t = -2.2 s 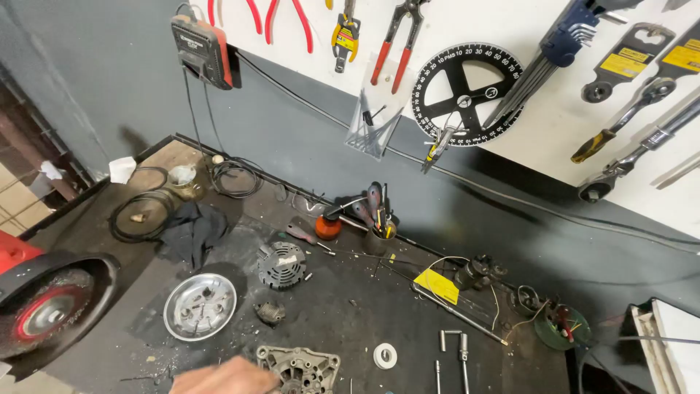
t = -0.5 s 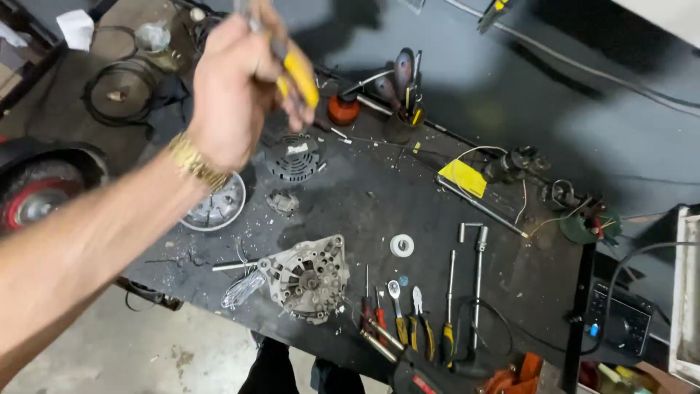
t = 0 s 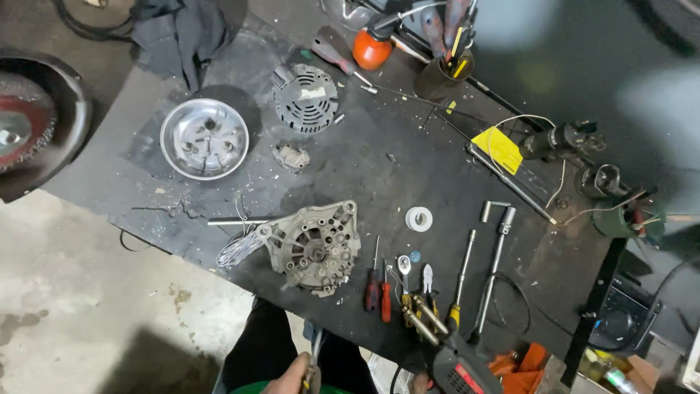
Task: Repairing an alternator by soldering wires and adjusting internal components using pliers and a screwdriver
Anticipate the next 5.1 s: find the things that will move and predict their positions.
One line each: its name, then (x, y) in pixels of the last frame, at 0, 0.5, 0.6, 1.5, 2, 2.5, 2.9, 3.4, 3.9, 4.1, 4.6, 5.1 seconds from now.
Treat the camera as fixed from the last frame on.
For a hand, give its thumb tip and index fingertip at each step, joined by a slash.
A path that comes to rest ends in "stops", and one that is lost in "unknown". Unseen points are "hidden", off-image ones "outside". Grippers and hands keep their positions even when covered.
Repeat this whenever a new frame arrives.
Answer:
yellow-handled needle-nose pliers: (313, 367) (349, 315) (349, 314) (348, 327) (343, 314) (335, 313) (334, 313) (334, 317) (323, 330) (322, 329) (325, 321) (323, 315)
black soldering gun with red label: hidden (458, 342) (456, 344) (446, 352) (441, 353) (435, 355) (435, 357) (434, 356) (440, 364) (447, 373) (441, 366) (437, 364)
left hand: (319, 378)/(314, 373) (359, 316)/(378, 334) (360, 314)/(383, 331) (357, 333)/(368, 342) (350, 316)/(357, 341) (344, 316)/(329, 344) (344, 316)/(327, 344) (340, 328)/(325, 342) (334, 336)/(327, 358) (331, 336)/(309, 360) (333, 328)/(308, 355) (332, 320)/(317, 349)

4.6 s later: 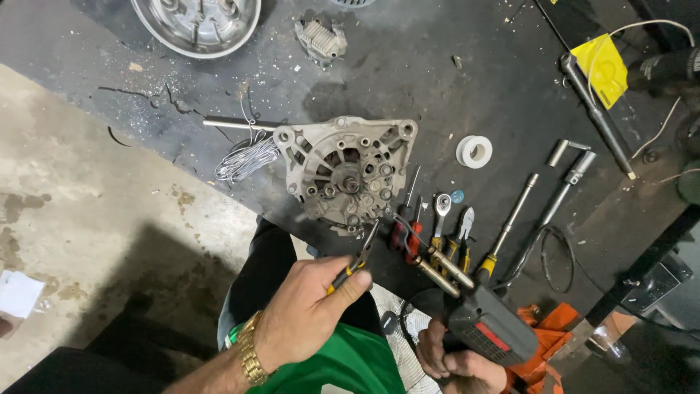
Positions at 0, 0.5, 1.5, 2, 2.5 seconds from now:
yellow-handled needle-nose pliers: (359, 262) (357, 255) (333, 265) (330, 266) (327, 266)
black soldering gun with red label: (487, 325) (479, 320) (518, 343) (547, 333) (543, 338)
left hand: (369, 272)/(334, 297) (370, 264)/(346, 292) (344, 272)/(312, 297) (340, 274)/(309, 300) (337, 275)/(304, 295)
right hand: (448, 358)/(435, 344) (443, 356)/(433, 349) (560, 329)/(556, 330) (587, 314)/(524, 330) (536, 366)/(531, 348)

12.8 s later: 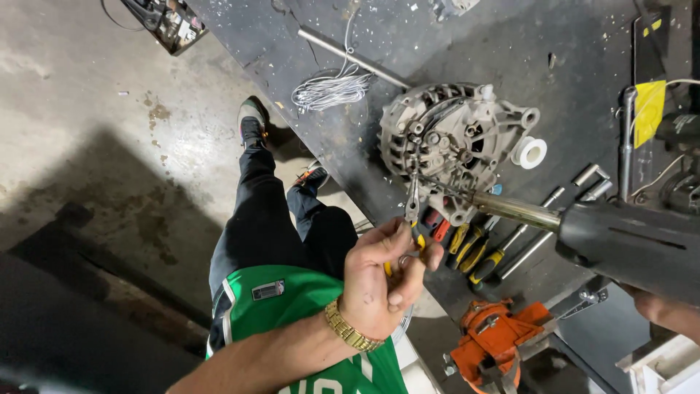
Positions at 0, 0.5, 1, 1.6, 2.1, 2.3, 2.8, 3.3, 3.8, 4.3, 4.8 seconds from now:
yellow-handled needle-nose pliers: (412, 224) (342, 224) (302, 205) (366, 196) (366, 248) (395, 234) (362, 248) (410, 218) (445, 199) (457, 205) (444, 205)
black soldering gun with red label: hidden hidden (621, 260) (513, 160) (527, 128) stops
left hand: (405, 224)/(408, 253) (341, 235)/(361, 225) (300, 205)/(311, 231) (363, 203)/(365, 226) (349, 239)/(364, 245) (370, 232)/(370, 247) (332, 243)/(315, 225) (385, 222)/(373, 211) (400, 161)/(409, 68) (419, 168)/(444, 69) (436, 168)/(448, 64)

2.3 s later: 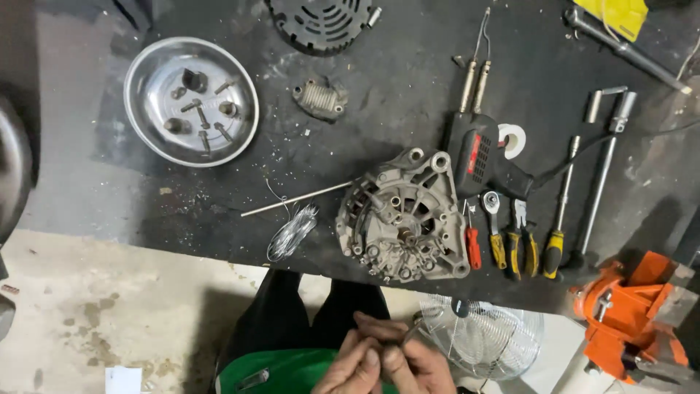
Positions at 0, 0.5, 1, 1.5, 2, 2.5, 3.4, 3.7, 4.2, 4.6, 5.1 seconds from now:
yellow-handled needle-nose pliers: (396, 348) (381, 367) (394, 335) (412, 302) (425, 302) (422, 296) (419, 298) (420, 299) (421, 298) (421, 307) (421, 308)
left hand: (379, 351)/(394, 353) (363, 365)/(343, 354) (382, 339)/(373, 327) (361, 283)/(307, 235) (383, 273)/(339, 204) (392, 273)/(340, 197) (391, 278)/(341, 191) (391, 278)/(342, 191) (393, 279)/(343, 189) (391, 276)/(345, 190) (347, 314)/(319, 269)
right hand: (390, 350)/(367, 322) (375, 370)/(354, 352) (383, 341)/(350, 329) (405, 317)/(413, 343) (416, 317)/(431, 337) (400, 317)/(439, 325) (396, 310)/(425, 324) (396, 310)/(421, 322) (400, 303)/(425, 314) (413, 319)/(406, 344) (415, 322)/(397, 331)

